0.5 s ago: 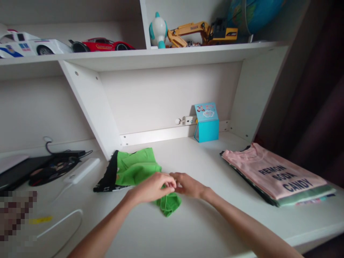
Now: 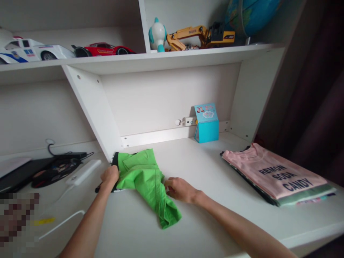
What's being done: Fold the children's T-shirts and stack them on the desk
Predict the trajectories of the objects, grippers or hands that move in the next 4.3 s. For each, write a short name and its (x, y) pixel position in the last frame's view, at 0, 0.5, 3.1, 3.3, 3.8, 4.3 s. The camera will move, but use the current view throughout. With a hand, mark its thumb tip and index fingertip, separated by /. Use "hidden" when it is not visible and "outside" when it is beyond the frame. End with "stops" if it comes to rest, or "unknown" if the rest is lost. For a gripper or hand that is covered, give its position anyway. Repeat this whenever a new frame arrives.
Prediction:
white T-shirt with black stripes: (119, 189) (127, 177) (178, 183) (178, 186) (173, 176) (175, 169)
bright green T-shirt: (146, 181) (124, 175) (88, 197) stops
black garment: (100, 156) (91, 144) (113, 177) stops
right hand: (169, 194)/(166, 193) (147, 184)/(144, 187) (206, 171)/(203, 173) (189, 172)/(187, 170) (192, 142)/(191, 143) (207, 149)/(208, 145)

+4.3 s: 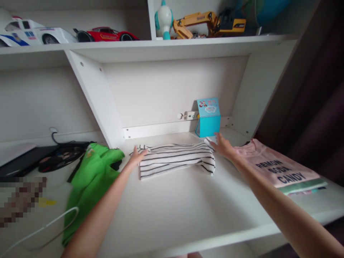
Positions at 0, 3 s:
white T-shirt with black stripes: (176, 158) (182, 178)
left hand: (149, 150)/(146, 149) (161, 159)/(162, 156)
right hand: (207, 142)/(208, 138) (200, 155)/(198, 155)

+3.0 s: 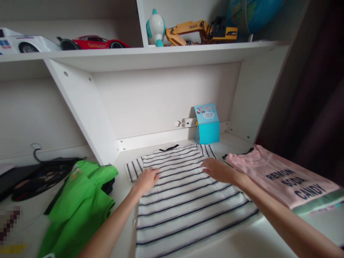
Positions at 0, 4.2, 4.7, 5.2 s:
white T-shirt with black stripes: (185, 197) (199, 192) (196, 193) (186, 198)
left hand: (161, 175)/(161, 171) (176, 159)/(175, 153) (176, 160)/(174, 153) (164, 150)/(166, 150)
right hand: (204, 168)/(201, 167) (208, 162)/(207, 160) unknown

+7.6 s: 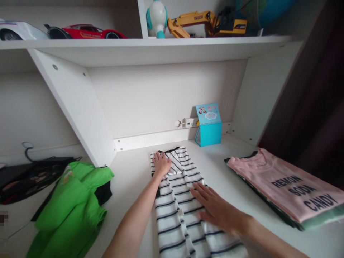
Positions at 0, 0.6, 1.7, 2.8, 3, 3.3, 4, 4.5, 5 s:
white T-shirt with black stripes: (185, 201) (186, 209) (190, 230) (182, 192) (182, 193) (182, 194) (186, 201) (192, 191) (193, 206)
left hand: (169, 159)/(163, 153) (186, 232)/(180, 195) outside (158, 170)/(158, 167) (157, 172)/(157, 169) (158, 175)/(156, 175) (152, 189)/(159, 177) (173, 214)/(186, 217) (178, 196)/(171, 177)
right hand: (198, 214)/(190, 189) outside/(210, 235) outside (196, 169)/(194, 161) (197, 170)/(194, 164) (192, 169)/(193, 166) (220, 215)/(207, 206) (216, 216)/(210, 214) (194, 182)/(192, 168)

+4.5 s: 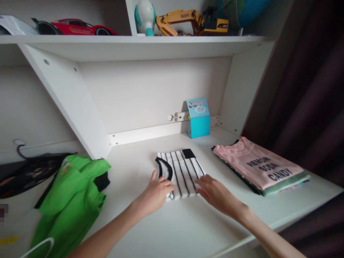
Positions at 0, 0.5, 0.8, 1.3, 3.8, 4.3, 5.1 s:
white T-shirt with black stripes: (180, 173) (182, 186) (181, 183) (186, 187) hidden (269, 172) (269, 172)
bright green T-shirt: (71, 201) (71, 201) (71, 201) (71, 201) (76, 198) (147, 176) (164, 180)
left hand: (164, 192)/(175, 194) (170, 179)/(164, 165) (156, 179)/(154, 171) (164, 187)/(161, 177) (59, 171)/(41, 168) (180, 190)/(186, 182) (159, 173)/(163, 170)
right hand: (199, 191)/(196, 190) (184, 168)/(183, 156) (197, 166)/(197, 162) (199, 173)/(200, 171) unknown

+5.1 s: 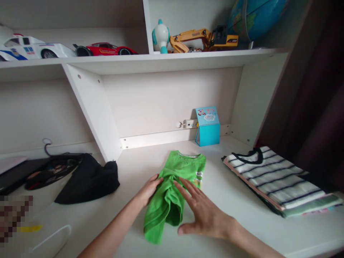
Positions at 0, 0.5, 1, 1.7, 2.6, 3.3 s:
bright green T-shirt: (172, 186) (190, 181) (200, 174) (160, 151) (153, 184) (169, 132)
left hand: (167, 179)/(171, 176) (187, 200)/(181, 169) (167, 184)/(177, 171) (128, 131)/(131, 123) (119, 143)/(124, 139) (103, 138)/(110, 128)
right hand: (181, 232)/(176, 183) (198, 175)/(189, 171) (235, 159)/(237, 156) (229, 128)/(230, 123) (221, 211)/(230, 215) (235, 142)/(226, 125)

